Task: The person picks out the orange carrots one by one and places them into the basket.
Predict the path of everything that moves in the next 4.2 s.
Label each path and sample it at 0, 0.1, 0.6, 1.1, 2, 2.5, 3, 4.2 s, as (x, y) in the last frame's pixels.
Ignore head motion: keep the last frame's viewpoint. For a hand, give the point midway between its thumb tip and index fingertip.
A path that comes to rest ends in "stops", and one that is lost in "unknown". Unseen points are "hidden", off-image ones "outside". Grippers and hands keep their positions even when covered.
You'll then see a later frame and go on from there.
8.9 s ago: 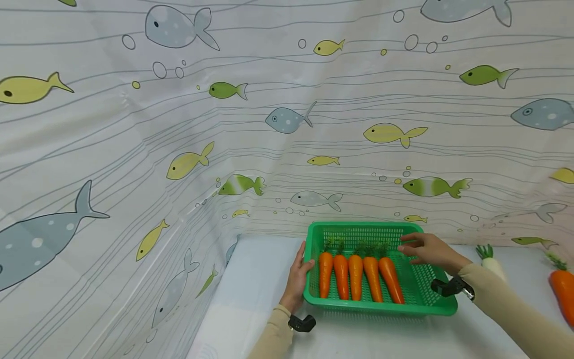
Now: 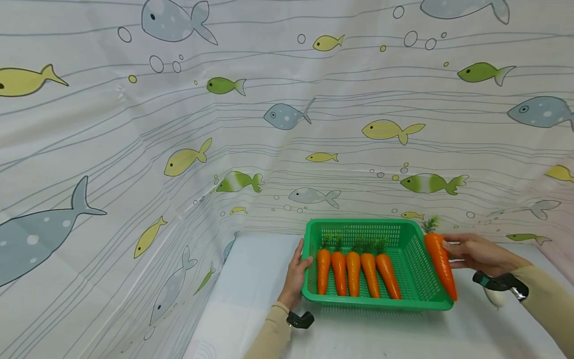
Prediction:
orange carrot with green leaves: (441, 263) (439, 262) (420, 261) (410, 266) (403, 272) (401, 274) stops
right hand: (435, 244) (432, 242) (415, 241) (404, 249) (395, 254) (393, 257) (394, 259) (395, 267)

